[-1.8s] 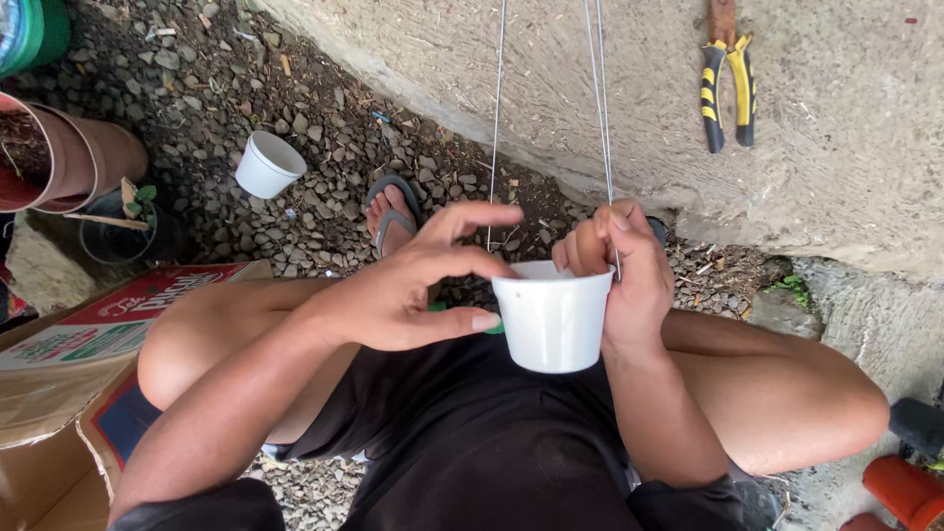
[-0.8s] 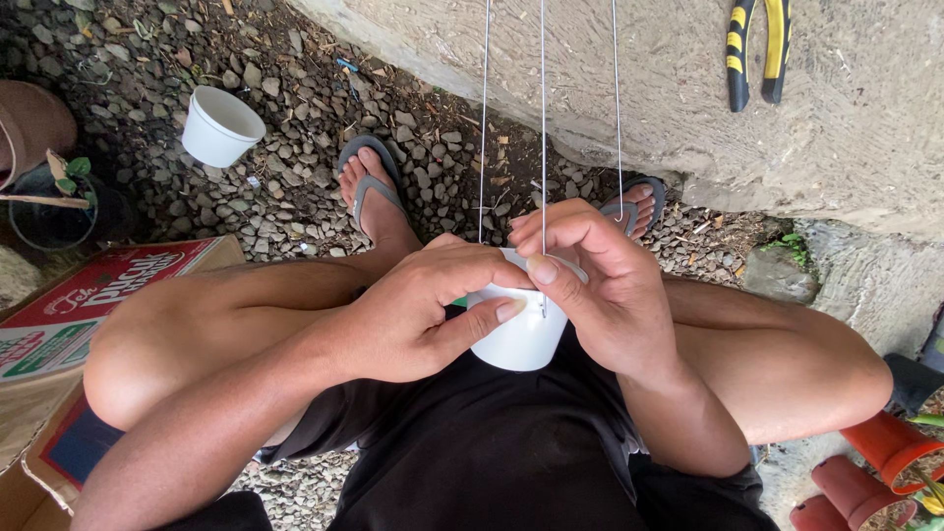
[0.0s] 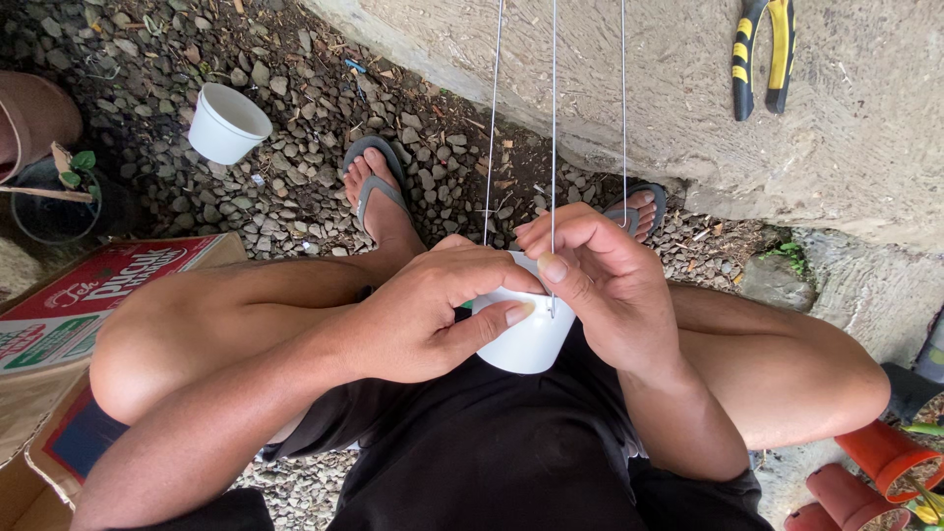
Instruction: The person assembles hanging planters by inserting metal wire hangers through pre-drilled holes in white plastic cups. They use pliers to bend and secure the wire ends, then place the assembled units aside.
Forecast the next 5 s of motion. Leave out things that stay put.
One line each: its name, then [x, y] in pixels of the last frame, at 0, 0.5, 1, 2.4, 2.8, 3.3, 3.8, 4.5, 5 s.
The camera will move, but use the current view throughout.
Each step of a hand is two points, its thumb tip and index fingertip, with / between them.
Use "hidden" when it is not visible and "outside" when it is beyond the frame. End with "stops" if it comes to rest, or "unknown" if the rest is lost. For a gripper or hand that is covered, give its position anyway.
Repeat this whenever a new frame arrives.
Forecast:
left hand: [517, 318]/[541, 297] [519, 318]/[543, 300] [523, 321]/[540, 306] [523, 322]/[549, 298] [533, 318]/[547, 301] [541, 317]/[549, 309] stops
right hand: [543, 263]/[537, 256] [567, 259]/[548, 236] [551, 321]/[553, 285] [556, 320]/[572, 295] [548, 317]/[555, 283] [557, 311]/[554, 282] [553, 313]/[548, 285] [547, 309]/[542, 270] [553, 310]/[546, 275]

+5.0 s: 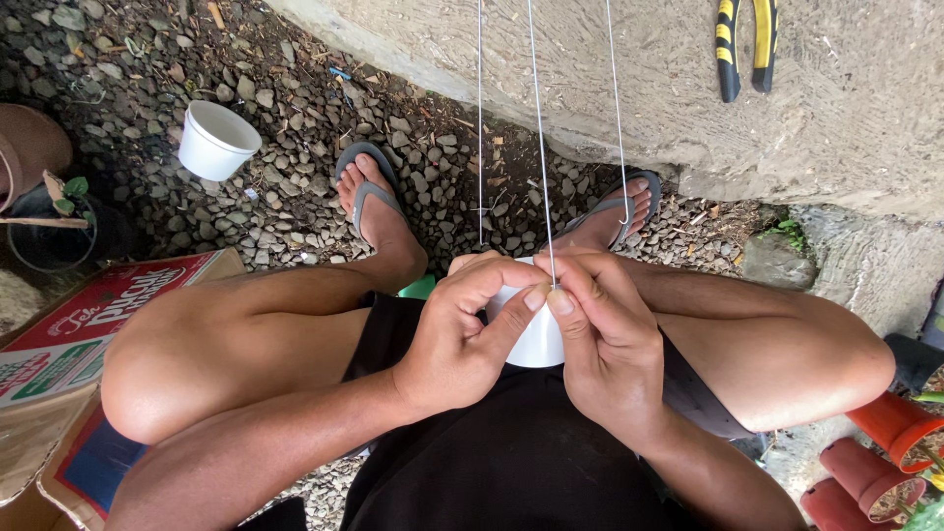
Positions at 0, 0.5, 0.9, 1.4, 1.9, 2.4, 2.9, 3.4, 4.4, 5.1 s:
three-legged metal wire hanger: [541, 145] [574, 134] [570, 136] [562, 135] [562, 136] [564, 131] [566, 134] [536, 119] [533, 128] [523, 134]
left hand: [541, 299]/[546, 288] [542, 297]/[558, 281] [542, 295]/[557, 287] [540, 297]/[552, 288] [545, 300]/[552, 292] [544, 299]/[550, 294] [543, 296]/[546, 292] [536, 304]/[543, 298] [534, 306]/[533, 302] [550, 324]/[537, 304]
right hand: [553, 294]/[544, 260] [562, 294]/[552, 259] [558, 296]/[550, 263] [557, 296]/[548, 258] [554, 299]/[545, 263] [550, 298]/[544, 261] [565, 291]/[548, 265] [547, 309]/[547, 274] stops

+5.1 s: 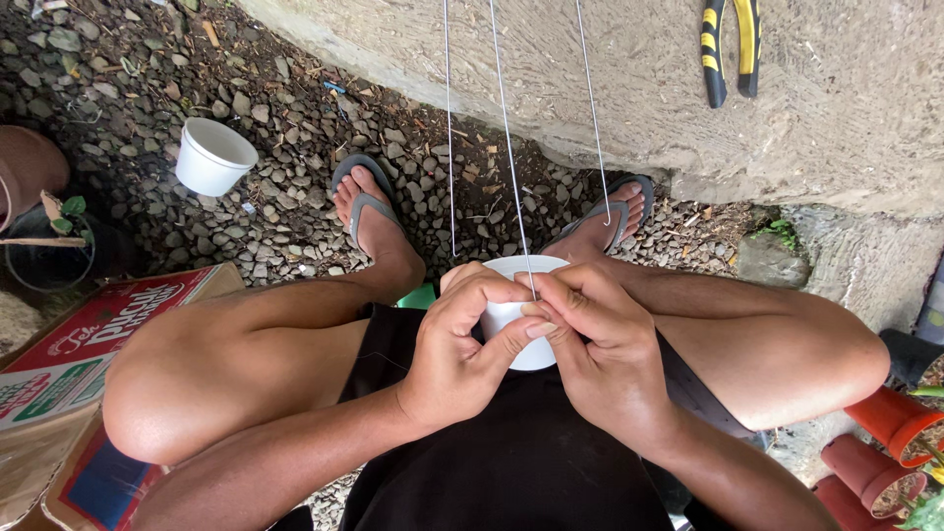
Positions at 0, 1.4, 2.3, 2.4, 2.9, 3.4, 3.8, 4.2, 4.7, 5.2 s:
white plastic cup: [527, 313] [534, 319] [525, 318] [525, 319] [472, 243] [465, 216] [432, 189] [483, 203] [485, 259] [473, 263]
three-legged metal wire hanger: [510, 150] [510, 157] [549, 121] [549, 112] hidden outside hidden hidden hidden hidden
left hand: [546, 328]/[533, 309] [550, 369]/[529, 327] [521, 357]/[498, 316] [519, 360]/[496, 318] [440, 258]/[429, 241] [439, 245]/[423, 240] [424, 211]/[405, 209] [435, 263]/[426, 250] [483, 367]/[483, 363] [451, 371]/[269, 238]
right hand: [538, 313]/[528, 271] [560, 333]/[559, 290] [582, 256]/[577, 256] [584, 250]/[578, 250] [536, 224]/[530, 222] [520, 200]/[513, 196] [555, 173]/[547, 164] [510, 302]/[515, 152] [497, 319]/[506, 163] [470, 319]/[527, 159]

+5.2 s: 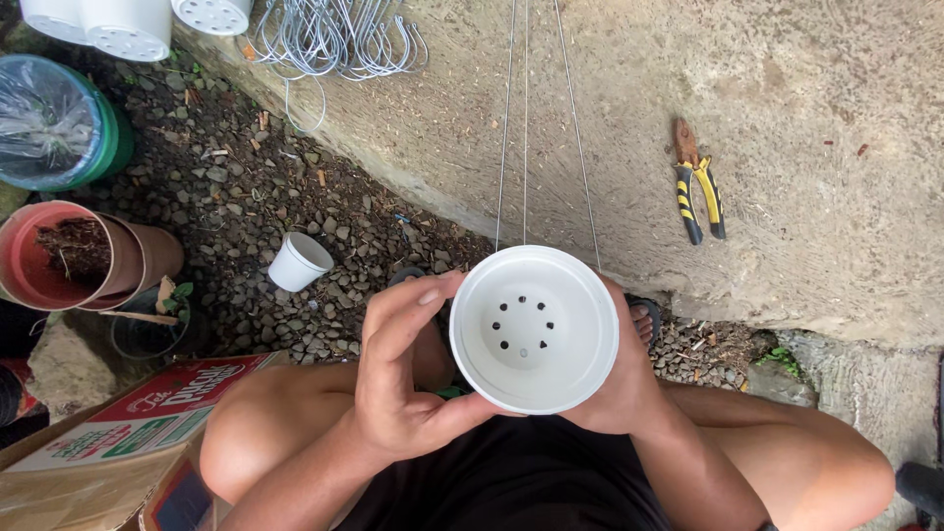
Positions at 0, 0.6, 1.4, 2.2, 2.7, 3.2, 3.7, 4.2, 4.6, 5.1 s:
white plastic cup: [534, 330] [518, 324] [523, 307] [457, 211] [478, 204] [525, 213] [627, 232] [624, 356] [603, 294] [611, 283]
left hand: [520, 400]/[437, 290] [498, 375]/[496, 339] [503, 344]/[499, 325] [468, 272]/[470, 253] [498, 262]/[500, 239] [541, 271]/[549, 251] [630, 300]/[653, 266] [591, 396]/[603, 381] [572, 331]/[572, 309] [582, 318]/[573, 276]
right hand: [521, 385]/[567, 270] [536, 398]/[522, 295] [544, 378]/[536, 283] [431, 61]/[451, 98] [425, 63]/[436, 80] [540, 99]/[556, 117] [768, 233]/[783, 232] outside outside outside

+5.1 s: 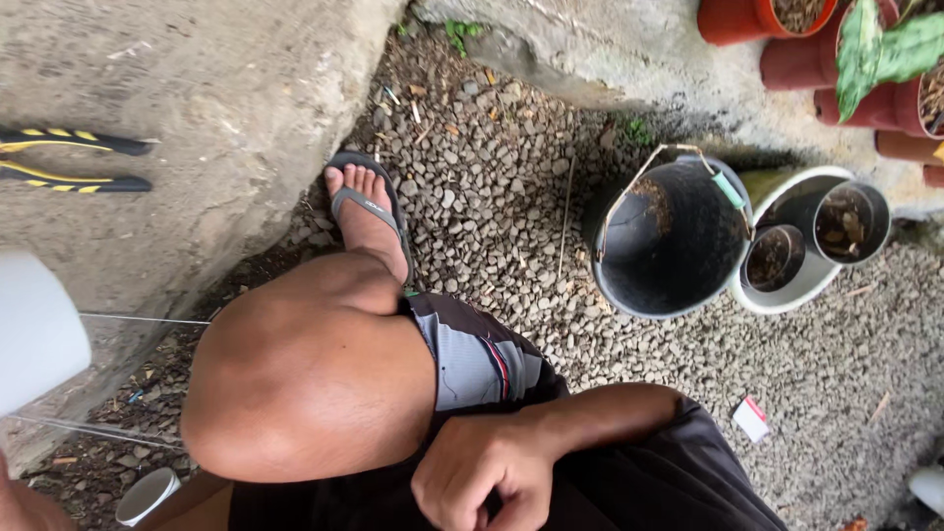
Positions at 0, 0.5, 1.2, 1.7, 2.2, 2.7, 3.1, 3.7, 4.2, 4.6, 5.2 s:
white plastic cup: [32, 330] [64, 304] [33, 338] outside outside [57, 518] [98, 487] [129, 492] [105, 486] [57, 507] [109, 497]
three-legged metal wire hanger: [96, 391] [96, 391] [96, 391] [96, 391] [96, 391] [24, 352] outside [78, 331] [78, 331] [69, 332] outside
thin wooden stick: [566, 218] [566, 218] [526, 170] [571, 187] hidden hidden hidden hidden hidden hidden hidden
left hand: [15, 434]/outside [56, 413]/[31, 384] [28, 438]/[20, 404] outside outside [52, 515]/[53, 512] [84, 494]/[97, 487] [124, 486]/[123, 490] [95, 487]/[95, 487] [53, 510]/[52, 505] [84, 487]/[106, 474]
right hand: outside/[484, 514] [550, 222]/[578, 229] [475, 211]/[482, 216] [556, 152]/[548, 157] [204, 299]/[207, 294] [148, 402]/[144, 385] [121, 453]/[96, 447] [148, 258]/[155, 243] [142, 321]/[126, 301] [133, 394]/[134, 380] [104, 461]/[84, 459]

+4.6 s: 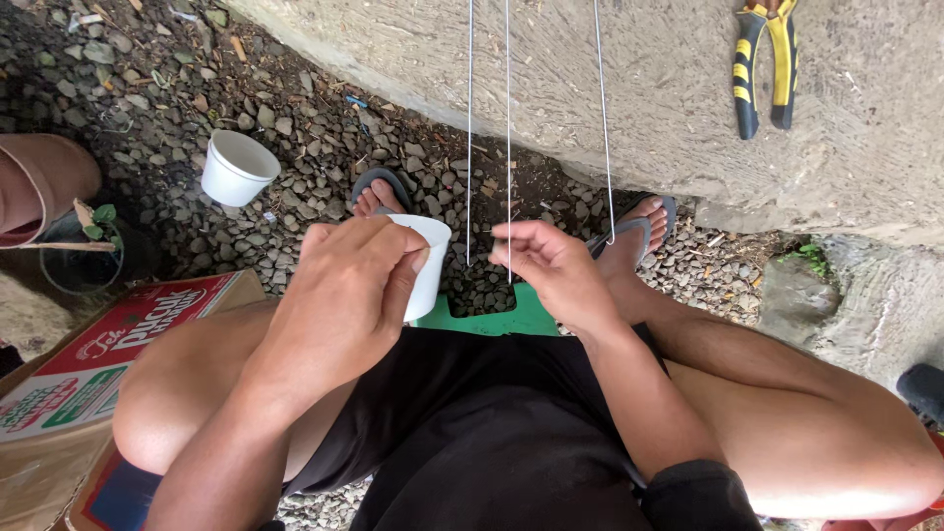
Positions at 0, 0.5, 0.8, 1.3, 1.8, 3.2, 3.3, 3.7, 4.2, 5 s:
white plastic cup: [417, 265] [493, 336] [509, 339] [509, 334] [502, 311] [498, 330] [502, 334] [502, 348] [505, 359] [486, 357]
three-legged metal wire hanger: [509, 140] [527, 170] [526, 182] [527, 185] [527, 178] [517, 179] [515, 179] [510, 180] [512, 179] [458, 127]
left hand: [411, 264]/[417, 259] [494, 310]/[500, 313] [507, 335]/[520, 330] [507, 347]/[526, 339] [507, 352]/[512, 348] [505, 347]/[513, 343] [510, 348]/[521, 342] [514, 352]/[518, 347] [504, 352]/[515, 345] [467, 330]/[462, 332]
right hand: [490, 237]/[482, 217] [526, 314]/[521, 295] [524, 324]/[518, 302] [529, 328]/[524, 307] [526, 375]/[530, 322] [521, 361]/[514, 309] [519, 360]/[514, 309] [521, 359]/[518, 313] [521, 360]/[513, 319] [597, 212]/[628, 183]

